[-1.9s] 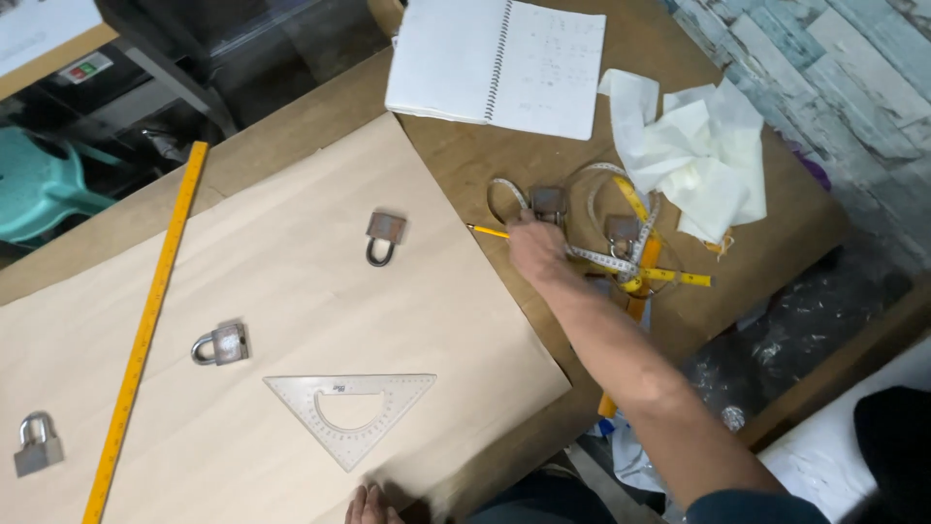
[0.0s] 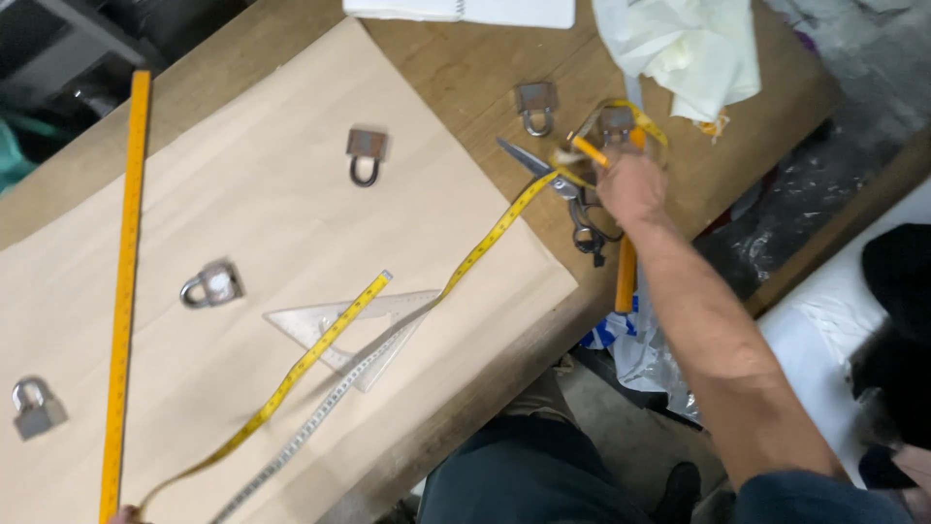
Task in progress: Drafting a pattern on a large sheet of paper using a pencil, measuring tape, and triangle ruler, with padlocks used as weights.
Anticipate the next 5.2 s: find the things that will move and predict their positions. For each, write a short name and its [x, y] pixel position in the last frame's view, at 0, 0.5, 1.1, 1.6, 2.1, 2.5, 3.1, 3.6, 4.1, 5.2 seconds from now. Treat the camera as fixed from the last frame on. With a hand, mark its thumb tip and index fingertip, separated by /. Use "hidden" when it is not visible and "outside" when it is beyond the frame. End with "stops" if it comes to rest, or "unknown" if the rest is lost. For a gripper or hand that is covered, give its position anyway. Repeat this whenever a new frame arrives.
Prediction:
yellow pencil: [591, 151] [424, 313] [564, 310] [597, 348] [574, 319] [566, 314] [566, 312] [561, 313] [531, 331] [504, 362]
yellow and white measuring tape: [429, 306] [176, 346] [292, 350] [302, 359] [295, 362] [294, 361] [292, 359] [289, 360] [286, 381] [355, 413]
right hand: [600, 167]/[600, 165] [433, 333]/[446, 349] [542, 317]/[540, 325] [567, 322]/[556, 306] [551, 310]/[541, 299] [542, 304]/[531, 293] [543, 304]/[531, 293] [541, 303]/[530, 297] [510, 321]/[507, 313] [469, 353]/[462, 332]

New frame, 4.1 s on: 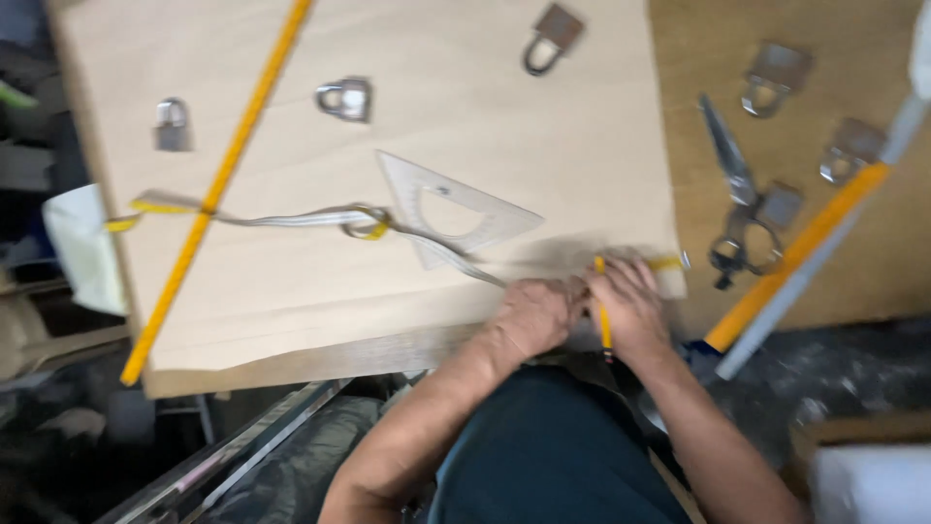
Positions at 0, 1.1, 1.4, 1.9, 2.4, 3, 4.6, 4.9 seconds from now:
yellow pencil: [604, 309] [569, 321] [544, 314] [504, 314] [439, 310] [694, 236] outside [820, 194]
yellow and white measuring tape: [367, 221] [418, 284] [417, 300] [363, 284] [397, 292] [371, 299] outside [885, 87]
left hand: [574, 297]/[565, 299] [515, 230]/[547, 261] [524, 270]/[547, 264] [452, 313]/[459, 294] [404, 338]/[399, 325] [163, 353]/[180, 342] [722, 129]/[741, 47] [449, 272]/[418, 235]
right hand: [588, 288]/[590, 278] [538, 293]/[544, 270] [531, 288]/[531, 273] [489, 298]/[487, 293] [430, 289]/[430, 278] [665, 223]/[669, 202] outside [811, 191]/[825, 164]

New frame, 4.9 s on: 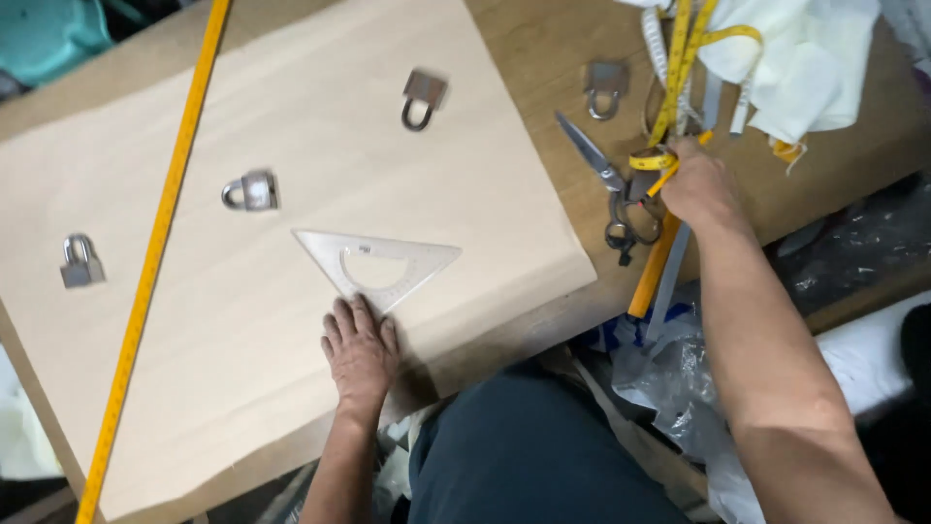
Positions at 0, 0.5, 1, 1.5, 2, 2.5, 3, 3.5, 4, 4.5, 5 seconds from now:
yellow pencil: [673, 169] [583, 241] [532, 243] [539, 250] [541, 249] [539, 249] [539, 248] [539, 248] [539, 250] [543, 234] [523, 205]
clear triangle ruler: [374, 268] [422, 253] [469, 257] [470, 266] [474, 267] [475, 267] [472, 267] [472, 267] [472, 267] [479, 266] [480, 265]
left hand: [396, 322]/[358, 297] [426, 309]/[402, 283] [481, 321]/[456, 290] [493, 337]/[469, 304] [493, 338]/[471, 305] [511, 347]/[484, 309] [507, 346]/[480, 311] [509, 345]/[481, 311] [505, 329]/[483, 294] [515, 272]/[498, 232] [514, 271]/[498, 232]
right hand: [666, 168]/[669, 145] [575, 241]/[575, 222] [517, 248]/[505, 219] [525, 266]/[502, 230] [527, 268]/[506, 229] [529, 266]/[503, 229] [524, 270]/[510, 227] [524, 271]/[508, 228] [524, 267]/[501, 228] [524, 242]/[512, 204] [509, 201]/[498, 189]

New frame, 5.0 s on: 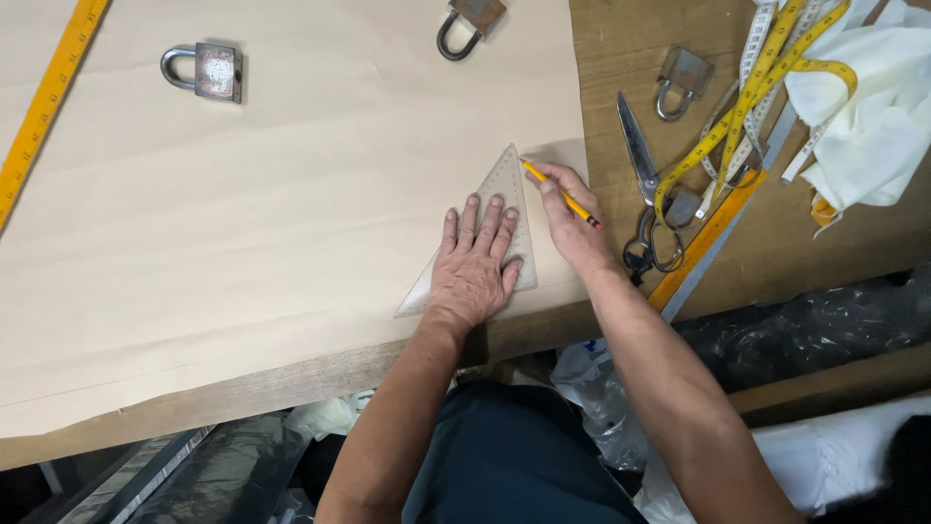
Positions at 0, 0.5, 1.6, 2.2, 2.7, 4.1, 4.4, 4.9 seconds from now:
yellow pencil: [560, 194] [553, 206] [564, 287] [531, 89] [555, 34] [567, 137] [566, 137] [541, 95]
clear triangle ruler: [486, 246] [484, 247] [501, 242] [475, 213] [470, 188] hidden [472, 160] [471, 161]
left hand: [521, 263]/[514, 212] [521, 264]/[514, 212] [526, 265]/[517, 213] [510, 231]/[504, 177] [508, 204]/[500, 149] unknown
right hand: [546, 183]/[536, 165] [540, 198]/[529, 173] [552, 288]/[552, 248] [501, 100]/[520, 44] [534, 33]/outside [551, 130]/[536, 109] [549, 132]/[535, 108] [526, 87]/[519, 61]

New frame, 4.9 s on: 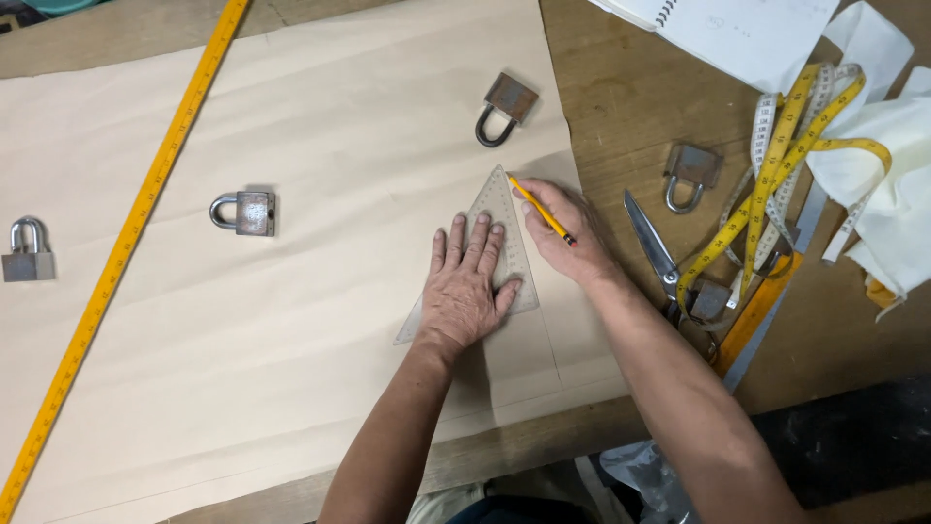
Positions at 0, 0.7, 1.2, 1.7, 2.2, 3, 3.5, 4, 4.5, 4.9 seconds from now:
yellow pencil: [541, 210] [536, 208] [597, 340] [507, 373] [471, 460] [774, 282] [485, 346] [594, 346] [620, 262] [503, 380]
yellow and white measuring tape: [778, 167] [778, 167] [778, 167] [778, 167] [778, 167] [778, 177] [668, 241] [483, 312] [470, 296] [263, 336]
clear triangle ruler: [482, 269] [481, 269] [483, 271] [422, 323] [186, 350] [182, 363] stops
left hand: [520, 283]/[499, 227] [519, 284]/[499, 227] [521, 285]/[501, 230] [459, 342]/[440, 287] [206, 369]/[157, 333] [386, 427]/[376, 386] [408, 395]/[397, 354] [394, 427]/[384, 385] [407, 376]/[391, 340] [87, 419]/[83, 376]
right hand: [525, 204]/[517, 180] [520, 205]/[511, 181] [575, 332]/[566, 335] [494, 379]/[472, 356] [455, 454]/[454, 440] [745, 278]/[769, 304] [489, 368]/[494, 354] [589, 359]/[599, 345] [639, 283]/[643, 263] [498, 399]/[492, 405]

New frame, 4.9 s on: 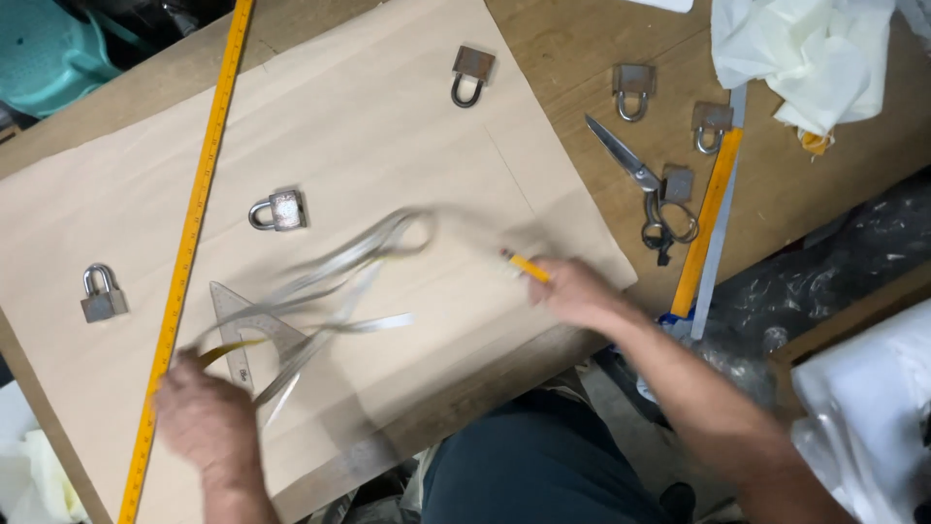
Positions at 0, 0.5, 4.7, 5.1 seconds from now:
yellow pencil: [528, 268] [477, 343] [607, 326] [622, 339]
yellow and white measuring tape: [327, 284] [241, 353] [572, 244] [578, 272]
left hand: [200, 388]/[190, 353] [442, 395]/[451, 375] [543, 215]/[524, 175] [529, 213]/[520, 180]
right hand: [528, 281]/[524, 294] [446, 358]/[451, 358] [594, 324]/[598, 342] [608, 341]/[606, 368]

